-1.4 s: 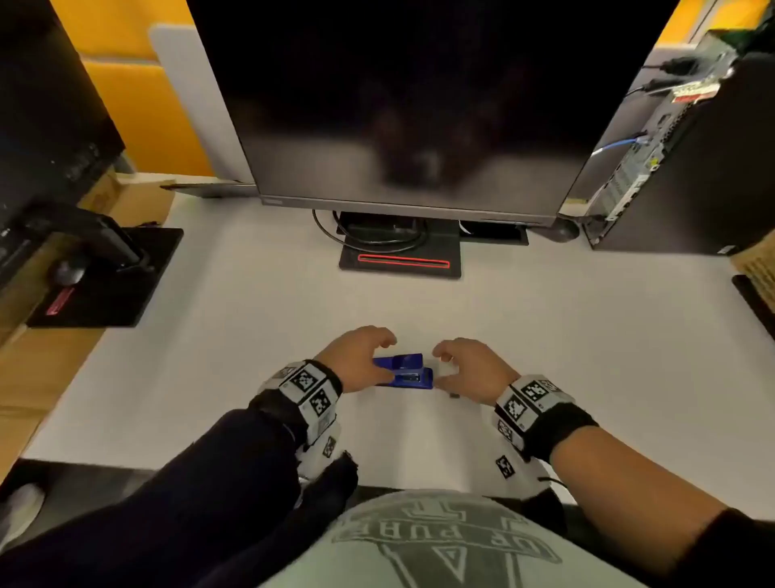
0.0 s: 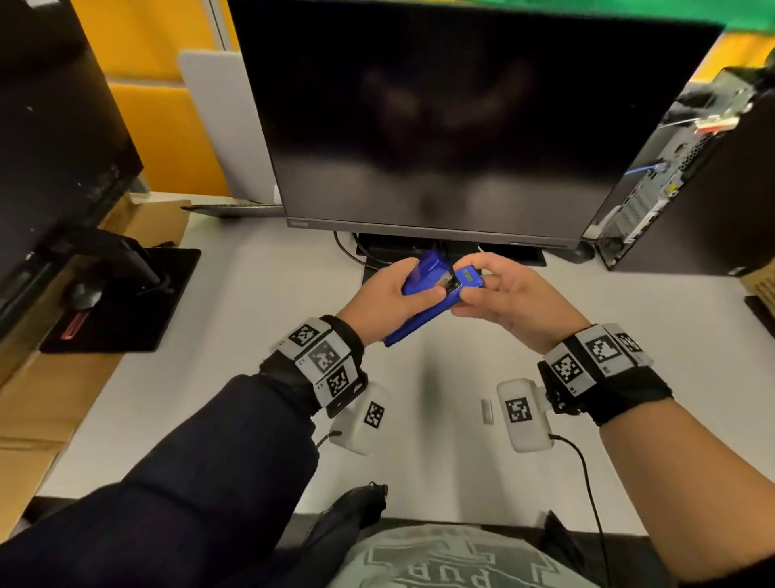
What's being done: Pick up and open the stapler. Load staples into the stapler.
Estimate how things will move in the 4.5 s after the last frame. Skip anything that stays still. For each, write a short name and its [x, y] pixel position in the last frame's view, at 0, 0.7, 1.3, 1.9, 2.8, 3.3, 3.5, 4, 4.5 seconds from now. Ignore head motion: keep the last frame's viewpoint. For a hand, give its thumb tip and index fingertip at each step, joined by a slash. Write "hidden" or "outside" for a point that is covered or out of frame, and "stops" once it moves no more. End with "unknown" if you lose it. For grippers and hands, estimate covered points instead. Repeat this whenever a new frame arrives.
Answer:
blue stapler: [429, 295] [431, 276] [437, 290] [410, 388] [415, 388] [418, 384] [420, 385] [399, 394] [392, 396]
small silver strip of staples: [487, 411] [487, 411] [487, 411] [487, 411] [487, 411] [487, 411] [487, 411] [481, 366] [473, 305]
left hand: [445, 284]/[434, 289] [436, 284]/[434, 271] [365, 311]/[362, 310] [450, 287]/[469, 326] [440, 299]/[455, 339] [441, 317]/[456, 335] [444, 328]/[457, 335] [415, 346]/[434, 338] [405, 351]/[427, 340]
right hand: [460, 292]/[450, 272] [457, 260]/[441, 249] [532, 247]/[517, 237] [472, 262]/[449, 260] [454, 264]/[440, 266] [461, 260]/[445, 260] [463, 264]/[447, 263] [477, 415]/[492, 411] [474, 304]/[465, 287]

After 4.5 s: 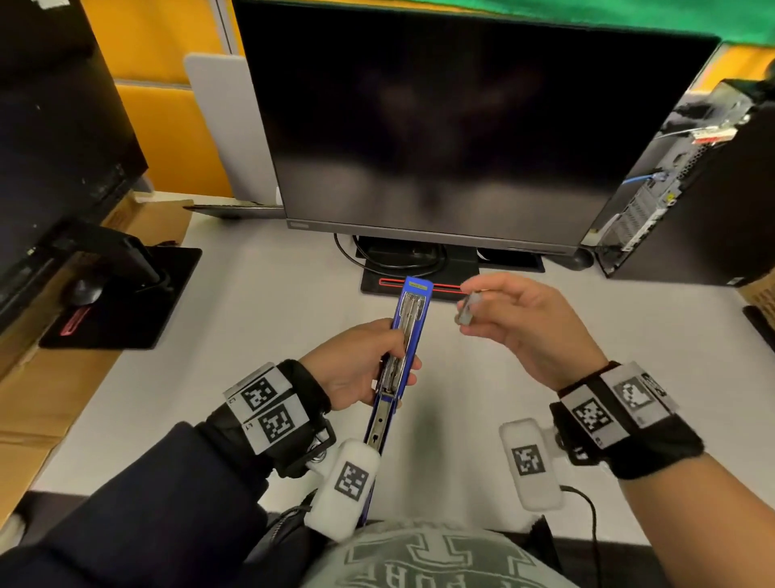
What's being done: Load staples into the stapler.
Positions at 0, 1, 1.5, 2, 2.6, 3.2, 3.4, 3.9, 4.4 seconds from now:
small silver strip of staples: [467, 308] [439, 309] [408, 317] [406, 322] [405, 313] [405, 312] [404, 314] [406, 308] [407, 306]
right hand: [468, 307]/[460, 290] [451, 303]/[431, 300] [419, 307]/[410, 308] [408, 305]/[397, 309] [408, 293]/[397, 301] [410, 294]/[399, 299] [410, 295]/[399, 301] [409, 283]/[397, 291] [407, 278]/[398, 286]

